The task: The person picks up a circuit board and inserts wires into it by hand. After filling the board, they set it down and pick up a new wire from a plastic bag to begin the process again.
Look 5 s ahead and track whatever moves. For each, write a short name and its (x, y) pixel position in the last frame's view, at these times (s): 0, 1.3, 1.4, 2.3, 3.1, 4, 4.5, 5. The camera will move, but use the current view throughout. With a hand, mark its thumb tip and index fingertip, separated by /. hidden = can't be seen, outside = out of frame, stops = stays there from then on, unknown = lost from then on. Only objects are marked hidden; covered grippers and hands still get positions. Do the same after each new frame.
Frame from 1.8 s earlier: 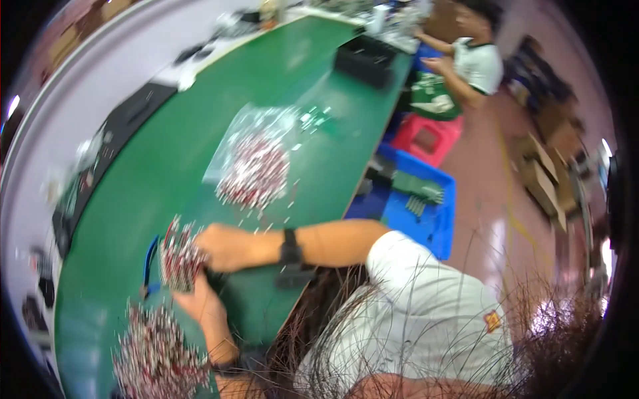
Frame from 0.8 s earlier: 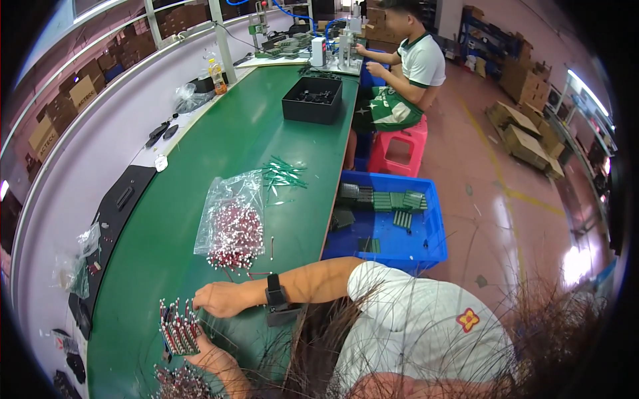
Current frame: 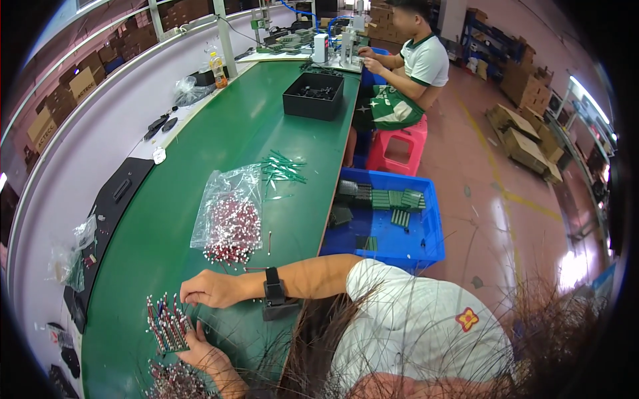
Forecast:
green circuit board with red wires: (170, 332) (182, 321) (183, 321) (188, 315) (185, 317) (178, 320) stops
left hand: (185, 330)/(180, 328) (202, 320)/(181, 316) (203, 319)/(183, 315) (208, 321)/(189, 312) (202, 320)/(191, 311) (195, 320)/(178, 317) stops
right hand: (190, 299)/(188, 300) (200, 308)/(197, 305) (201, 308)/(196, 305) (206, 314)/(204, 306) (203, 309)/(198, 305) (256, 258)/(233, 267) (269, 277)/(261, 277) (254, 275)/(255, 270)

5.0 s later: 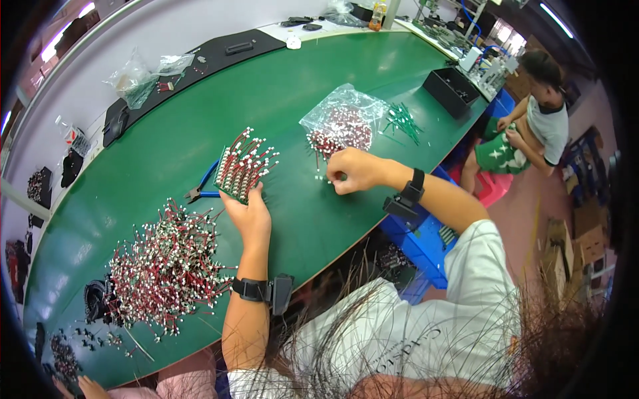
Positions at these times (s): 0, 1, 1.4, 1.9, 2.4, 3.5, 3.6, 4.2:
green circuit board with red wires: (239, 174) (227, 178) (239, 179) (243, 176) (265, 163) (264, 165) (263, 166) (235, 170)
small bunch of red wires with white plugs: (327, 178) (275, 158) (271, 173) (270, 177) hidden hidden hidden (267, 171)
left hand: (253, 185)/(235, 172) (251, 185)/(227, 174) (264, 189)/(242, 175) (266, 189)/(248, 174) (278, 185)/(272, 175) (268, 190)/(256, 169) (267, 190)/(256, 170) (250, 182)/(240, 171)
right hand: (339, 183)/(344, 179) (274, 159)/(274, 161) (269, 183)/(267, 179) (267, 182)/(271, 175) (273, 183)/(272, 172) (278, 177)/(271, 174) (277, 178)/(270, 175) (274, 170)/(273, 167)

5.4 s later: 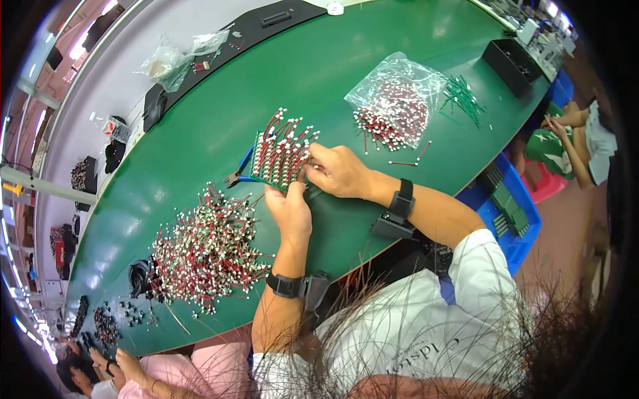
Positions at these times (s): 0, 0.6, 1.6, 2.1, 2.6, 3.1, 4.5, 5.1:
green circuit board with red wires: (279, 160) (285, 158) (286, 159) (298, 149) (280, 151) (277, 146) (286, 147) (284, 148)
small bunch of red wires with white plugs: (310, 165) (312, 164) hidden hidden hidden hidden (316, 152) (315, 150)
left hand: (300, 178)/(287, 159) (303, 180)/(292, 159) (296, 178)/(293, 163) (308, 174)/(303, 152) (297, 169)/(288, 151) (295, 164)/(286, 149) (310, 169)/(304, 154) (315, 173)/(304, 157)
right hand: (309, 169)/(308, 158) (307, 169)/(314, 159) (303, 174)/(307, 162) (318, 162)/(311, 156) (319, 154)/(315, 149) (324, 143)/(302, 129) (321, 155)/(319, 150) (320, 155)/(319, 150)

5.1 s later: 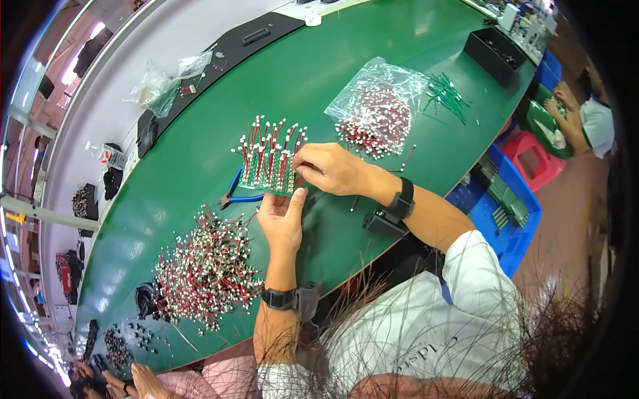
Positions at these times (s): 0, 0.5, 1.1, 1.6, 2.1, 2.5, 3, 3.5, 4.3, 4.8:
green circuit board with red wires: (269, 169) (271, 168) (276, 167) (279, 162) (286, 160) (285, 159) (272, 167) stops
red wire with white plugs: hidden hidden hidden hidden hidden hidden hidden hidden (347, 125) (346, 106)
left hand: (300, 189)/(289, 175) (302, 190)/(288, 174) (304, 189)/(292, 176) (301, 189)/(290, 171) (297, 189)/(294, 176) (296, 192)/(289, 176) (290, 192)/(287, 181) (280, 188)/(280, 183) stops
right hand: (302, 172)/(301, 168) (302, 174)/(300, 167) (301, 177)/(299, 170) (300, 179)/(302, 172) (303, 177)/(302, 171) (300, 177)/(297, 173) (300, 183)/(302, 174) (372, 152)/(354, 141) (355, 129)/(352, 123) (355, 84)/(348, 87)

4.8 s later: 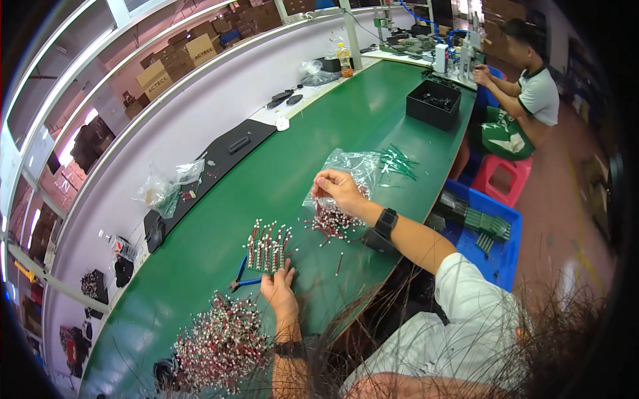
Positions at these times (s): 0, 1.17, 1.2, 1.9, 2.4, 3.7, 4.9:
green circuit board with red wires: (267, 253) (256, 258) (257, 256) (253, 259) (253, 260) (256, 259) (260, 258)
red wire with white plugs: (316, 198) (277, 236) (280, 235) (278, 253) (278, 252) (278, 262) (278, 258)
right hand: (320, 179)/(315, 182) (282, 237)/(280, 234) (283, 238)/(282, 235) (282, 254)/(284, 252) (281, 253)/(280, 249) (284, 260)/(279, 257) (280, 260)/(282, 258)

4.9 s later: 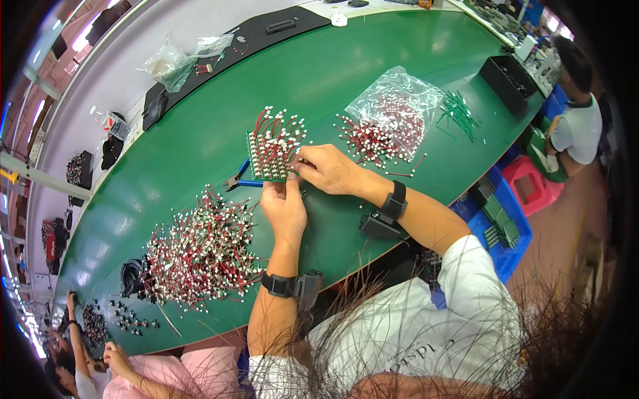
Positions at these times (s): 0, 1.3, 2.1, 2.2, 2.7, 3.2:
green circuit board with red wires: (273, 157) (326, 154) stops
black oblong plastic shell: (281, 26) (281, 26) (281, 26) (281, 26) (281, 25) outside
left hand: (292, 174)/(287, 165) (322, 177)/(310, 181) (265, 38)/(261, 22) (274, 38)/(268, 18) (284, 30)/(275, 19) outside
right hand: (298, 167)/(301, 165) (368, 167)/(367, 161) (430, 154)/(442, 160) (435, 160)/(448, 166) (442, 172)/(456, 172) (463, 132)/(466, 87)

